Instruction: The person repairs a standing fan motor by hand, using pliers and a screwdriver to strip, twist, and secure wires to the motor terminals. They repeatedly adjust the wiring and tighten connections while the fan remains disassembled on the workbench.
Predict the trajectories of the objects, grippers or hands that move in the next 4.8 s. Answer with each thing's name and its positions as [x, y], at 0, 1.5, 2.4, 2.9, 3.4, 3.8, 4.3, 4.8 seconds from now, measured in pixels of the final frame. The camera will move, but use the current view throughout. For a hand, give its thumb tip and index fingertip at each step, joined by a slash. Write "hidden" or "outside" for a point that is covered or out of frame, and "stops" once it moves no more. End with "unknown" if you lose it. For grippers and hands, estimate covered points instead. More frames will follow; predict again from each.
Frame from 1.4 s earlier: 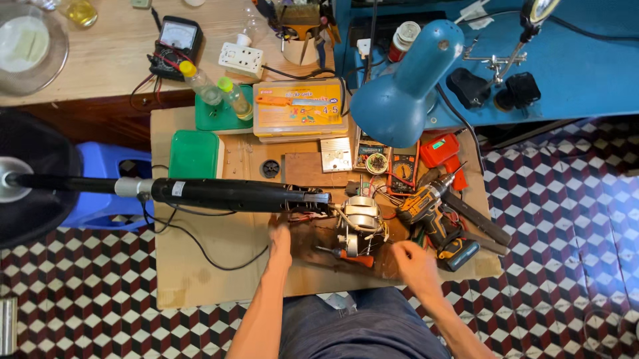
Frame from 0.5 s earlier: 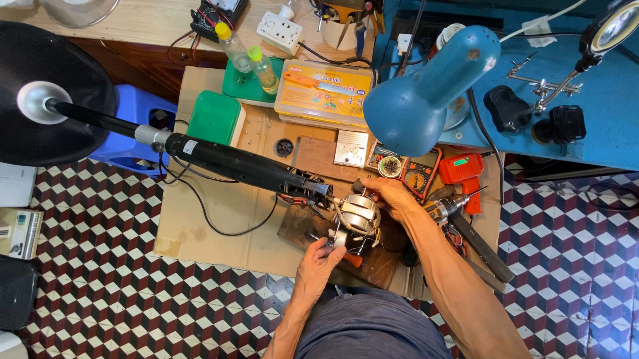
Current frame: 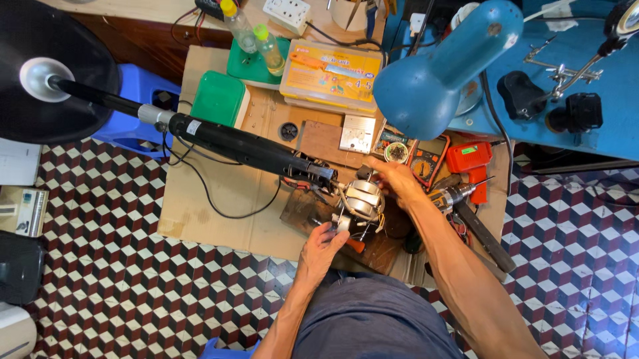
silver fan motor: [361, 202] [340, 213] [324, 213] [338, 199] [350, 200] [349, 200] [346, 197] [352, 198]
left hand: [343, 237]/[330, 223] [290, 172]/[301, 176] [286, 165]/[296, 171] [285, 166]/[300, 171] [300, 176]/[307, 179] [303, 174]/[313, 181] [290, 180]/[309, 182] [310, 188]/[312, 187]
right hand: [371, 164]/[375, 174] [350, 257]/[370, 220] [316, 238]/[323, 188] [326, 212]/[343, 170] [348, 213]/[355, 179] [339, 214]/[350, 179] [338, 216]/[361, 171] [356, 211]/[374, 175]

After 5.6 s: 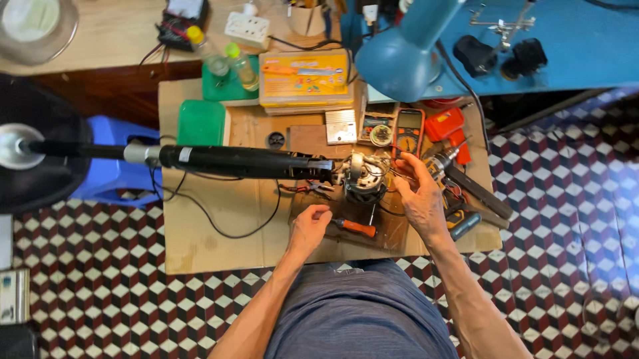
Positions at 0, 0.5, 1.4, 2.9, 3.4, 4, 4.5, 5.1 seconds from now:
silver fan motor: [364, 177] [364, 177] [368, 181] [354, 181] [348, 183] [346, 171] stops
left hand: [329, 209]/[326, 204] [345, 203]/[335, 193] [332, 192]/[334, 182] [328, 178]/[339, 181] [267, 135]/[270, 131] [314, 137]/[319, 132] [328, 143]/[335, 139] [327, 137]/[329, 138]
right hand: [396, 179]/[401, 156] [365, 169]/[362, 146] [347, 171]/[351, 156] [343, 176]/[349, 161] [350, 169]/[354, 161] [361, 156]/[364, 152] [374, 157]/[379, 152] [382, 160]/[385, 156]

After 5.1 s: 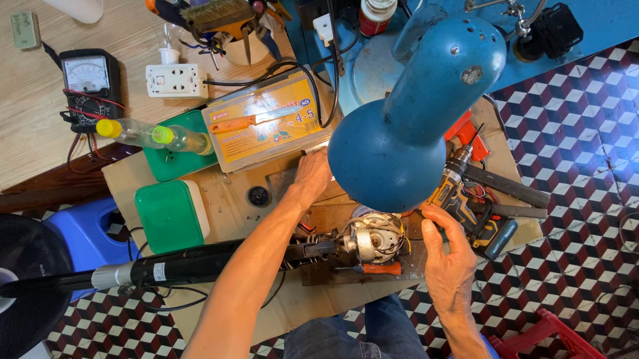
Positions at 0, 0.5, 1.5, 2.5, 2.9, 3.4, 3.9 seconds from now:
small metal screw: hidden hidden hidden [355, 288] [367, 297] [367, 297] hidden
left hand: [331, 161]/[333, 160] [332, 169]/[337, 157] [333, 176]/[333, 174] [348, 302]/[347, 284] [365, 311]/[354, 289] [356, 304]/[364, 288] [361, 261]/[360, 247]
right hand: [427, 225]/[426, 210] [424, 225]/[425, 212] [432, 233]/[432, 218] [371, 294]/[363, 280] [379, 310]/[378, 298] [372, 317]/[372, 316] [415, 271]/[418, 251]

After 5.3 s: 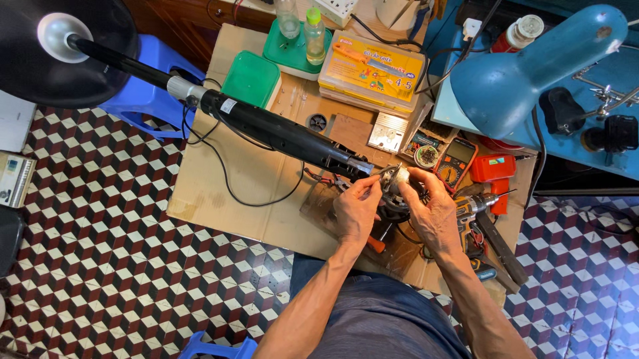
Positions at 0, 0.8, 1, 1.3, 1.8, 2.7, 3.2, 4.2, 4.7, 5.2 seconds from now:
small metal screw: hidden hidden [372, 222] [373, 220] [379, 229] [391, 244] [393, 240] [397, 204] [383, 198] [371, 191]
left hand: [378, 183]/[380, 175] [363, 209]/[365, 205] [367, 228]/[370, 223] [368, 226]/[369, 218] [362, 205]/[363, 193] [371, 216]/[369, 201] [382, 195]/[380, 184] [389, 200]/[386, 193] [375, 204]/[377, 194] [356, 197]/[367, 185]
right hand: [403, 185]/[409, 171] [404, 210]/[409, 198] [379, 226]/[375, 221] [380, 223]/[377, 225] [411, 251]/[406, 251] [399, 242]/[394, 244] [404, 240]/[397, 240] [404, 221]/[398, 220] [384, 218]/[380, 216] [372, 211]/[371, 209]

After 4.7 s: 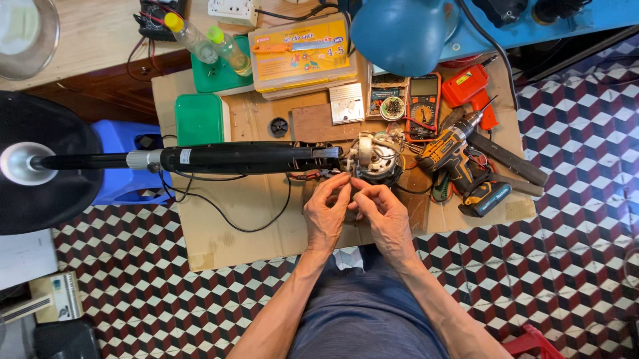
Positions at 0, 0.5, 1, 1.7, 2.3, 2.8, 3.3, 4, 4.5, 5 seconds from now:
small metal screw: [351, 177] [338, 176] [343, 188] [349, 185] [352, 189] [343, 185] [335, 179] stops
left hand: [348, 186]/[346, 175] [329, 187]/[334, 171] [325, 188]/[333, 170] [324, 188]/[332, 169] [337, 189]/[336, 172] [334, 194]/[336, 181] [330, 188]/[332, 175] stops
right hand: [361, 196]/[357, 195] [346, 195]/[346, 193] [349, 189]/[352, 188] [355, 187]/[358, 187] [358, 192]/[361, 191] [346, 189]/[347, 188] [339, 189]/[338, 182] [336, 192]/[337, 180] [336, 186]/[338, 181] [337, 185]/[340, 182]

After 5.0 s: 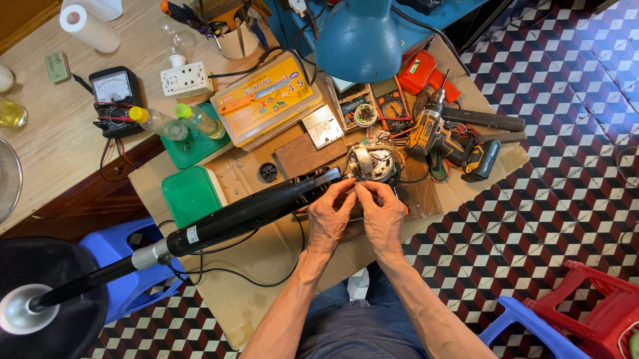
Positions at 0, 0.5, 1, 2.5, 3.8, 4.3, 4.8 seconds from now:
left hand: [355, 194]/[351, 180] [356, 191]/[352, 179] [355, 182]/[348, 177] [353, 177]/[352, 166] [354, 166]/[349, 155] [356, 173]/[350, 169] [350, 170]/[345, 163]
right hand: [360, 188]/[360, 184] [363, 187]/[364, 185] [368, 189]/[369, 189] [347, 140]/[348, 136] [344, 118]/[347, 117] [338, 110]/[341, 112] [337, 116]/[340, 116]

